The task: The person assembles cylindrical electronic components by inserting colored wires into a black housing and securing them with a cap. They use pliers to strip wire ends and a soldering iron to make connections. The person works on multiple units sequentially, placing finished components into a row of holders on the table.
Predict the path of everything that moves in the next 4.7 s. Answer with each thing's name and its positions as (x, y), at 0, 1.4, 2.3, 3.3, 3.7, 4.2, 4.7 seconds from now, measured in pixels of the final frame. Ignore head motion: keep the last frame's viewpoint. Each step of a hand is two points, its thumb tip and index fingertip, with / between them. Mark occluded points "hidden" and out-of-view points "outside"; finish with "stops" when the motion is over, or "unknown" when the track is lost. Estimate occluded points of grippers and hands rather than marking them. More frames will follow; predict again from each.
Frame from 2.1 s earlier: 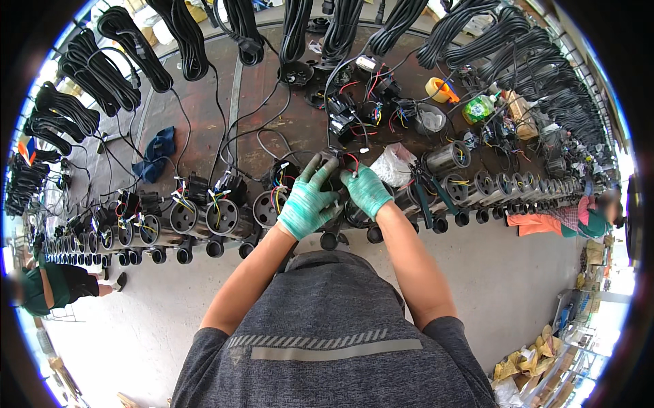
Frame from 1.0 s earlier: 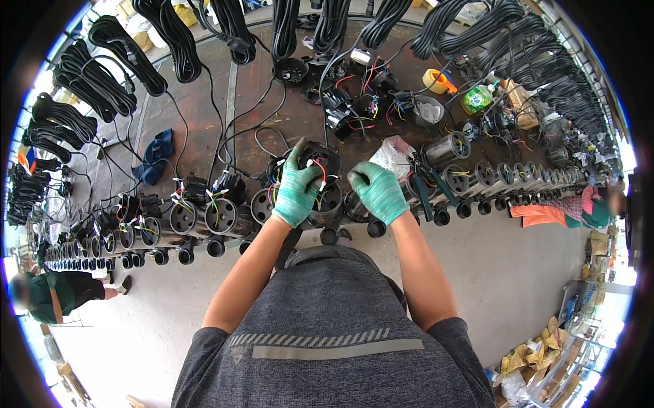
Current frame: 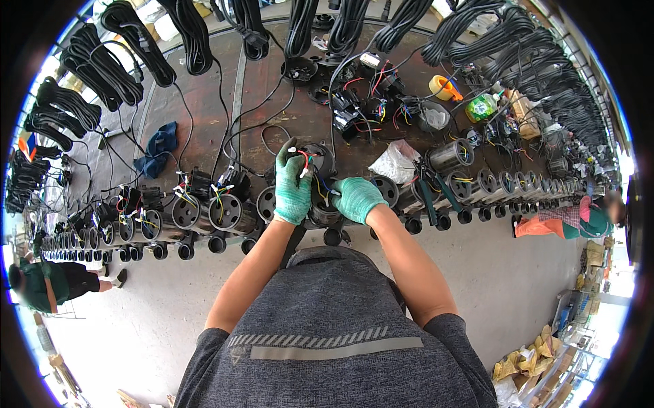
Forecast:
black housing cap with wires: (315, 161) (333, 171) (330, 169) (331, 172) (333, 173) stops
left hand: (310, 167)/(307, 156) (330, 194)/(336, 184) (324, 191)/(330, 179) (325, 192)/(332, 163) (328, 194)/(334, 176) (329, 197)/(336, 180) (339, 211)/(339, 184)
right hand: (334, 198)/(336, 193) (356, 203)/(355, 198) (340, 220)/(334, 208) (346, 208)/(346, 200) (347, 210)/(342, 201) (346, 201)/(348, 196) (342, 204)/(344, 197)

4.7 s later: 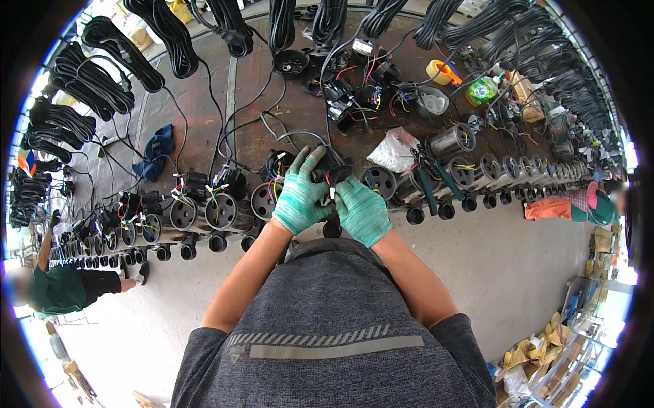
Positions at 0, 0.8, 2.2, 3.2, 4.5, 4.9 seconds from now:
small white wire connector: hidden hidden hidden hidden (414, 149) (349, 195)
left hand: (335, 204)/(334, 176) (328, 194)/(331, 186) (325, 190)/(331, 167) (327, 195)/(333, 177) (324, 192)/(322, 159) (326, 190)/(328, 161)
right hand: (337, 197)/(339, 189) (340, 192)/(334, 202) (344, 193)/(339, 195) (417, 124)/(412, 119) (423, 145)/(419, 138) (348, 202)/(350, 194)

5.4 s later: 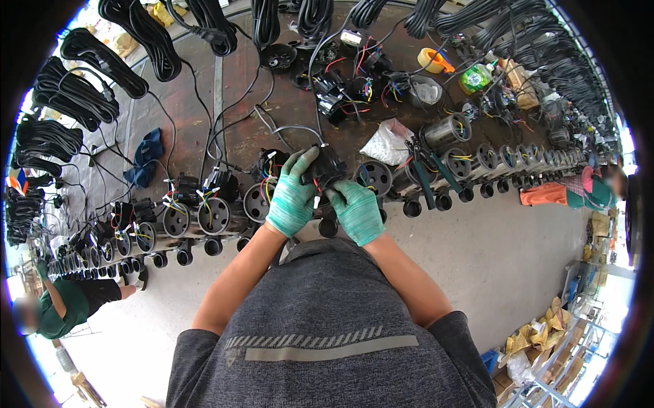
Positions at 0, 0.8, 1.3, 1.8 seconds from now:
green-handled crimping pliers: (424, 166) (372, 210) (339, 215) (334, 207)
right hand: (327, 195)/(330, 187) (375, 222)/(382, 186) (340, 231)/(347, 191) (333, 226)/(344, 189)

